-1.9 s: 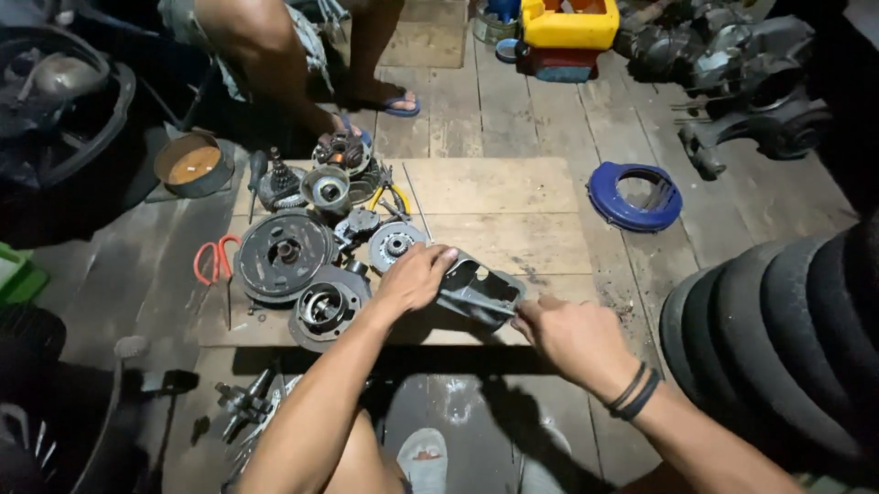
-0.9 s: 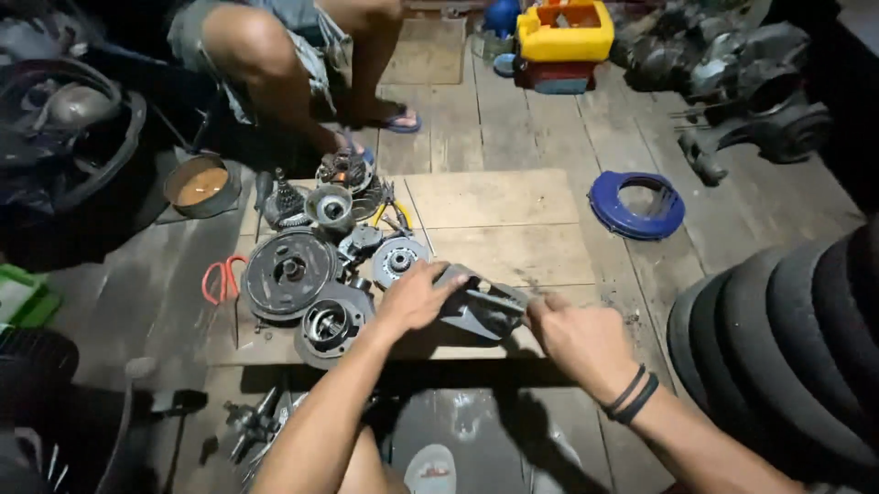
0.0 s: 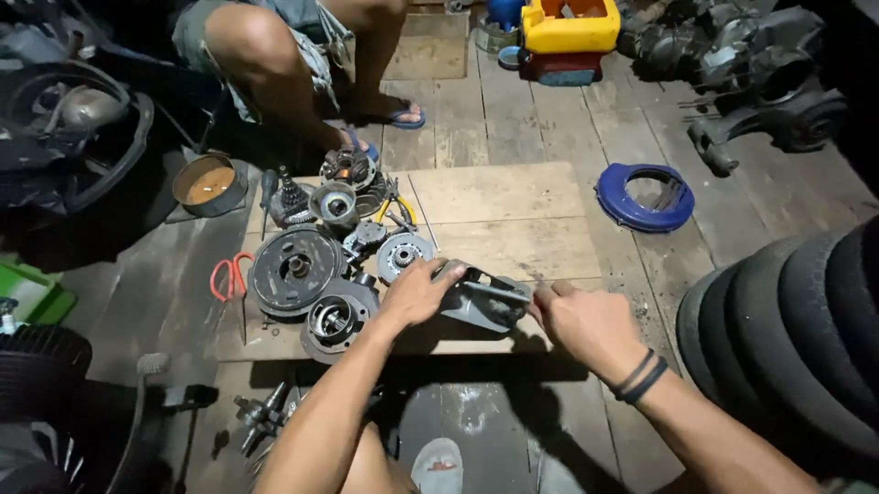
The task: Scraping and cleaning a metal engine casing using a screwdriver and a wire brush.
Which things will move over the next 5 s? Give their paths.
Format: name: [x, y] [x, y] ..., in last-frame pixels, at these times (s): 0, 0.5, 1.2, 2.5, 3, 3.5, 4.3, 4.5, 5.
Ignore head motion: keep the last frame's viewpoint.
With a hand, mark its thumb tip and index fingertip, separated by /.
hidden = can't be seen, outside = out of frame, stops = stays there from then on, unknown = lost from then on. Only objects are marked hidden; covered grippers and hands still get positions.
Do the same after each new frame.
gray metal engine casing: [479, 298] [481, 296] [477, 295] [448, 299] [444, 290] [457, 279] [467, 269] [468, 285] [466, 295]
red-handled wire brush: [526, 299] [527, 304] [573, 295] [608, 219] [598, 245] [611, 248] [626, 226] [618, 230] [535, 294]
left hand: [460, 267]/[446, 265] [459, 266]/[444, 263] [459, 267]/[441, 268] [416, 282]/[399, 282] [413, 276]/[396, 277] [420, 263]/[412, 268] [426, 254]/[425, 264] [437, 265]/[428, 270] [440, 253]/[431, 278]
right hand: [540, 304]/[552, 302] [553, 313]/[551, 309] [594, 308]/[599, 291] [613, 248]/[631, 230] [611, 276]/[624, 277] [615, 277]/[637, 283] [619, 257]/[632, 264] [616, 257]/[628, 266] [558, 299]/[565, 302]

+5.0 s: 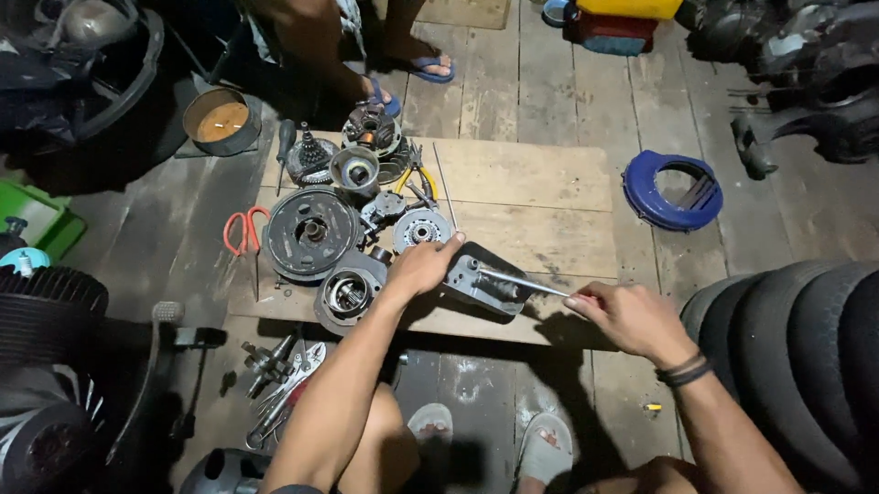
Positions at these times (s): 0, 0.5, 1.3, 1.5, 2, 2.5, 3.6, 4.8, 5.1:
gray metal engine casing: [482, 280] [486, 280] [485, 277] [484, 277] [485, 278] [488, 268] [499, 251] [505, 256] [498, 254]
red-handled wire brush: [555, 291] [531, 293] [543, 294] [545, 293] [577, 279] [597, 247] [605, 235] [600, 231] [613, 230]
left hand: [462, 237]/[447, 256] [470, 244]/[452, 252] [470, 246]/[453, 252] [466, 244]/[450, 254] [464, 239]/[447, 252] [465, 247]/[446, 227] [491, 234]/[449, 206] [506, 261]/[476, 197] [496, 246]/[459, 199]
right hand: [579, 301]/[584, 302] [550, 303]/[565, 302] [557, 310]/[570, 299] [563, 306]/[575, 302] [593, 301]/[609, 292] [613, 268]/[615, 265] [622, 260]/[619, 257] [616, 257]/[615, 253] [618, 259]/[625, 246]

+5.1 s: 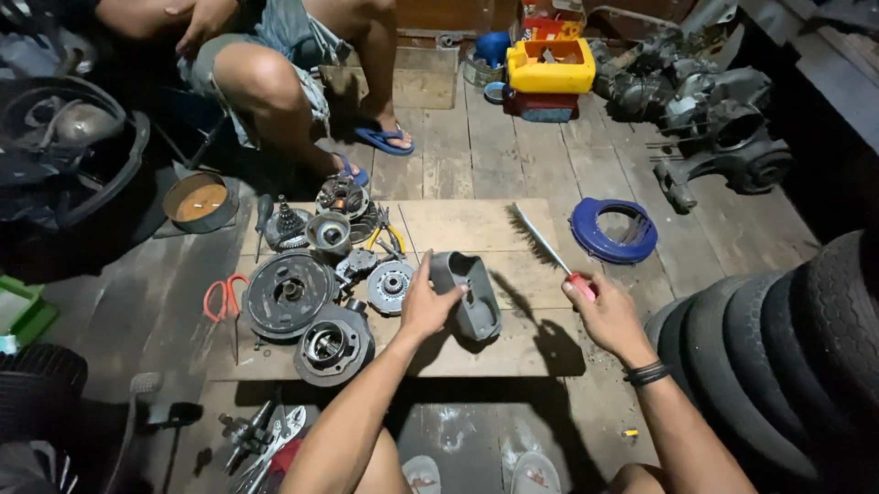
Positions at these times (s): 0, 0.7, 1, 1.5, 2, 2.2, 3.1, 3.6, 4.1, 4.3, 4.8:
red-handled wire brush: [562, 265] [499, 307] [484, 308] [496, 310] [493, 312] [507, 328] [509, 324] [504, 316] stops
left hand: [465, 289]/[430, 252] [446, 291]/[415, 270] [451, 293]/[419, 269] [456, 296]/[428, 265] stops
right hand: [569, 289]/[575, 278] [520, 326]/[510, 310] [511, 330]/[488, 305] [525, 326]/[500, 306] [522, 332]/[502, 317] [523, 342]/[513, 334] [520, 336]/[524, 343] [524, 332]/[509, 315] [524, 330]/[508, 311] [525, 331]/[517, 326] [524, 330]/[514, 317]

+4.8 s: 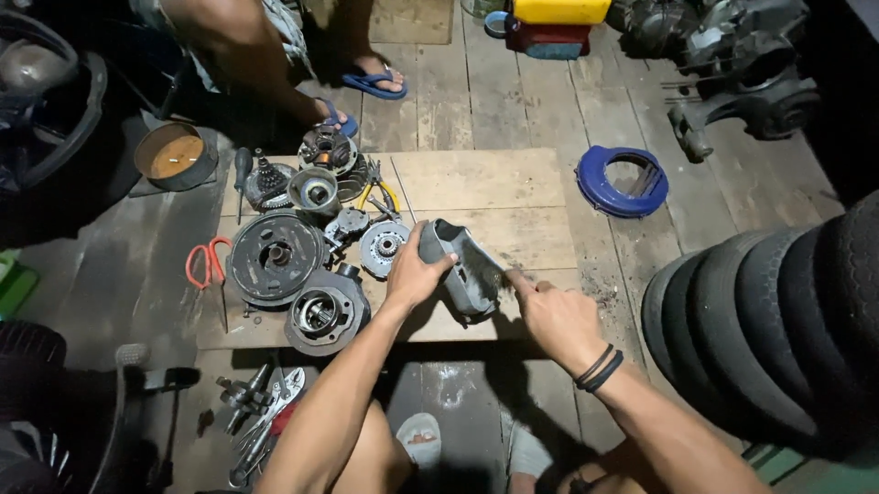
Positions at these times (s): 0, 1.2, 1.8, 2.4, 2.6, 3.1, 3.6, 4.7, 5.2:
red-handled wire brush: [507, 274] [585, 237] [590, 246] [525, 267] [492, 260] [488, 252] [488, 246] [486, 257] [488, 260]
left hand: [456, 257]/[426, 223] [458, 257]/[430, 222] [453, 268]/[442, 211] [457, 259]/[435, 209] [457, 263]/[436, 210] [459, 269]/[441, 213] stops
right hand: [527, 295]/[517, 281] [596, 265]/[604, 247] [616, 270]/[628, 246] [548, 253]/[587, 205] [501, 251]/[529, 206] [496, 236]/[528, 202] [491, 228]/[524, 194] [481, 237]/[513, 200] [485, 237]/[514, 203]

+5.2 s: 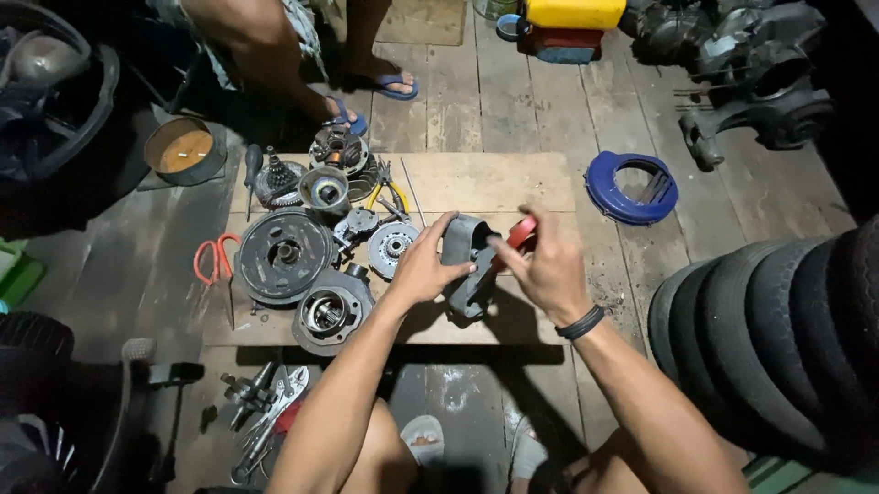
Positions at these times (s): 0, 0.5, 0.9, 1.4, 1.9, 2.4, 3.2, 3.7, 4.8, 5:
gray metal engine casing: [468, 268] [469, 264] [460, 257] [464, 257] [471, 260] [466, 304] [467, 310] [467, 302] [445, 313] [410, 318]
red-handled wire brush: [499, 262] [625, 219] [662, 217] [665, 222] [659, 229] [696, 257] [724, 260] outside [607, 270] [585, 265]
left hand: [472, 269]/[456, 214] [467, 267]/[447, 212] [456, 252]/[421, 210] [426, 226]/[437, 223] [431, 225]/[452, 235] [429, 275]/[418, 244] [461, 343]/[444, 281] [462, 339]/[455, 290] [446, 346]/[428, 282] [414, 349]/[392, 289]
right hand: [495, 239]/[526, 207] [667, 189]/[722, 168] [737, 220]/[752, 220] [744, 222]/[754, 224] [721, 236]/[733, 232] [755, 285]/[772, 277] [785, 298]/[805, 284] outside/[876, 303] [617, 309]/[619, 292] [594, 302]/[594, 283]

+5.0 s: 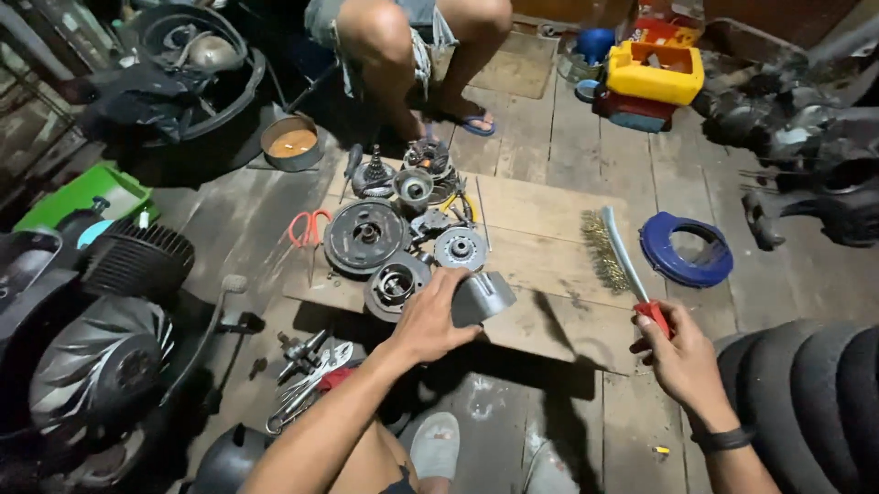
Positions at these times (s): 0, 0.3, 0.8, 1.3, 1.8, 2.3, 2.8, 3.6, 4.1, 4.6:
gray metal engine casing: [477, 301] [456, 294] [461, 292] [462, 283] [475, 273] [483, 291] [487, 300] [523, 318] [515, 327] [508, 331]
red-handled wire brush: [640, 290] [623, 284] [636, 296] [644, 304] [633, 300] [636, 302] [643, 298] [609, 391] [603, 378] [577, 317]
left hand: [474, 329]/[467, 272] [453, 322]/[446, 269] [460, 322]/[444, 265] [465, 308]/[438, 258] [479, 301]/[456, 255] [482, 317]/[472, 267] [488, 326]/[489, 274] [538, 348]/[548, 302] [513, 332]/[525, 304] [512, 347]/[522, 313]
right hand: [644, 323]/[646, 309] [631, 318]/[637, 293] [646, 331]/[652, 311] [653, 336]/[657, 317] [643, 331]/[646, 314] [645, 333]/[653, 317] [648, 330]/[657, 309] [618, 419]/[616, 399] [610, 400]/[607, 381] [579, 334]/[579, 315]

